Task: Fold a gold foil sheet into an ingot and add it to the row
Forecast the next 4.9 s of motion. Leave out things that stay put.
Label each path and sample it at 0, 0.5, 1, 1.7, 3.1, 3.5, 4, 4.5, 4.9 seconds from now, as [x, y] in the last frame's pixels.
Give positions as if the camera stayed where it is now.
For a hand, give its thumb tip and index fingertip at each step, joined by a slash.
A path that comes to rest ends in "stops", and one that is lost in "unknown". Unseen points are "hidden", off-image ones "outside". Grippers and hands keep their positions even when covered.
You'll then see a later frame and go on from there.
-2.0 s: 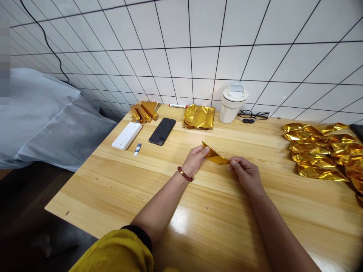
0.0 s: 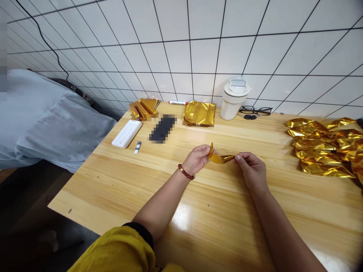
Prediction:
folded gold foil ingot: [219, 159] [218, 146] [220, 150] [213, 148] [228, 156] [227, 155] [226, 156] [227, 159] [226, 156]
left hand: [211, 146]/[209, 150] [214, 147]/[212, 137] [215, 148]/[215, 140] [217, 151]/[216, 137] [223, 159]/[226, 151] [221, 157]/[221, 146] [219, 154]/[218, 146] [223, 160]/[223, 150] [219, 154]/[218, 145]
right hand: [236, 156]/[236, 158] [235, 156]/[237, 153] [236, 155]/[237, 152] [227, 161]/[227, 156] [233, 160]/[233, 153] [235, 158]/[234, 153] [232, 158]/[232, 154] [234, 158]/[236, 155] [238, 156]/[236, 152]

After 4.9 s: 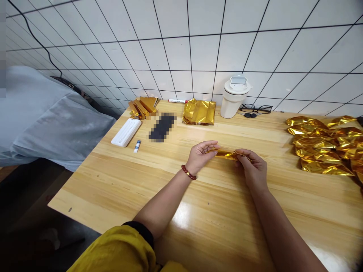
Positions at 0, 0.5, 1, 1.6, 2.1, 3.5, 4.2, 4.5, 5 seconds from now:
folded gold foil ingot: [226, 154] [228, 153] [229, 153] [227, 152] [225, 151] [230, 149] [226, 149] [228, 149] [228, 141]
left hand: [219, 152]/[218, 143] [219, 148]/[224, 146] [219, 149]/[225, 144] [216, 146]/[224, 145] [215, 145]/[221, 142] [217, 148]/[218, 145] stops

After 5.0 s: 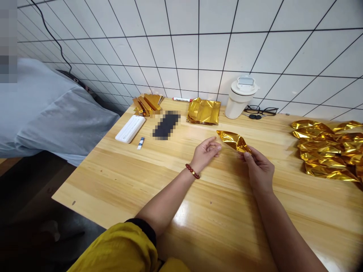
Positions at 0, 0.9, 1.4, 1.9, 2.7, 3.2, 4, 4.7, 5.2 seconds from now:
folded gold foil ingot: [233, 141] [227, 153] [225, 154] [224, 153] [225, 151] [220, 150] [229, 151] [221, 158] [211, 189]
left hand: [224, 148]/[220, 138] [224, 150]/[219, 140] [226, 155]/[221, 139] [221, 148]/[218, 143] [222, 149]/[216, 139] [214, 145]/[209, 135] [221, 152]/[224, 147] [213, 157]/[209, 147] [206, 188]/[203, 179]
right hand: [243, 153]/[244, 146] [236, 156]/[236, 149] [234, 158]/[231, 150] [236, 157]/[231, 151] [239, 156]/[232, 150] [235, 158]/[231, 151] [240, 156]/[243, 153] [232, 160]/[236, 150] [221, 197]/[236, 172]

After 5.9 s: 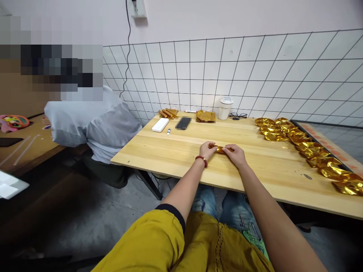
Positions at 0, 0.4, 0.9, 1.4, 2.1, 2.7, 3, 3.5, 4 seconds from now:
folded gold foil ingot: [220, 150] [219, 150] [220, 151] [217, 144] [218, 136] [223, 136] stops
left hand: [219, 148]/[215, 144] [218, 148]/[216, 144] [219, 148]/[216, 147] [215, 141]/[212, 140] [213, 131]/[210, 131] [218, 133]/[217, 133] [216, 132]/[215, 132] [218, 131]/[218, 131] [220, 133]/[219, 131]
right hand: [223, 148]/[224, 149] [222, 148]/[224, 150] [223, 149]/[224, 152] [222, 145]/[223, 145] [225, 134]/[222, 136] [228, 133]/[227, 133] [229, 133]/[224, 134] stops

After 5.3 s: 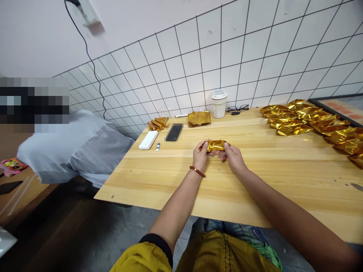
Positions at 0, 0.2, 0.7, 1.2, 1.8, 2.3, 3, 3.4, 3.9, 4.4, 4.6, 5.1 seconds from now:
folded gold foil ingot: [216, 145] [220, 145] [217, 146] [224, 153] [211, 148] [205, 149] [203, 148] [205, 147] [204, 148] [206, 147] [214, 147] [215, 147]
left hand: [210, 142]/[210, 139] [212, 142]/[213, 141] [210, 142]/[211, 141] [221, 150]/[221, 149] [207, 146]/[205, 140] [218, 149]/[203, 137] [214, 148]/[200, 137] [207, 146]/[202, 139] [214, 149]/[204, 141] [210, 147]/[203, 141] [213, 146]/[209, 143] [207, 145]/[209, 143]
right hand: [225, 142]/[219, 143] [228, 140]/[227, 136] [225, 142]/[224, 138] [226, 142]/[224, 139] [218, 148]/[216, 148] [216, 149]/[215, 147] [216, 149]/[214, 147] [216, 149]/[214, 147] [216, 149]/[213, 148] [216, 148]/[214, 146] [215, 148]/[218, 143] [222, 145]/[222, 143]

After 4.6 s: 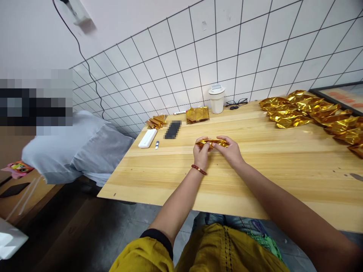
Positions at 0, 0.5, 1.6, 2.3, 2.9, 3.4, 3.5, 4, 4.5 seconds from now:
left hand: [211, 142]/[207, 139] [205, 141]/[207, 138] [209, 138]/[208, 134] [201, 135]/[208, 135] [198, 135]/[202, 134] [200, 135]/[206, 135] [202, 136]/[207, 135] [195, 135]/[202, 136] [210, 140]/[214, 135]
right hand: [213, 143]/[216, 138] [220, 140]/[220, 138] [225, 135]/[220, 142] [222, 136]/[217, 140] [219, 139]/[214, 143] [221, 138]/[216, 144] [221, 138]/[216, 144] [217, 139]/[216, 140] [220, 141]/[222, 139]

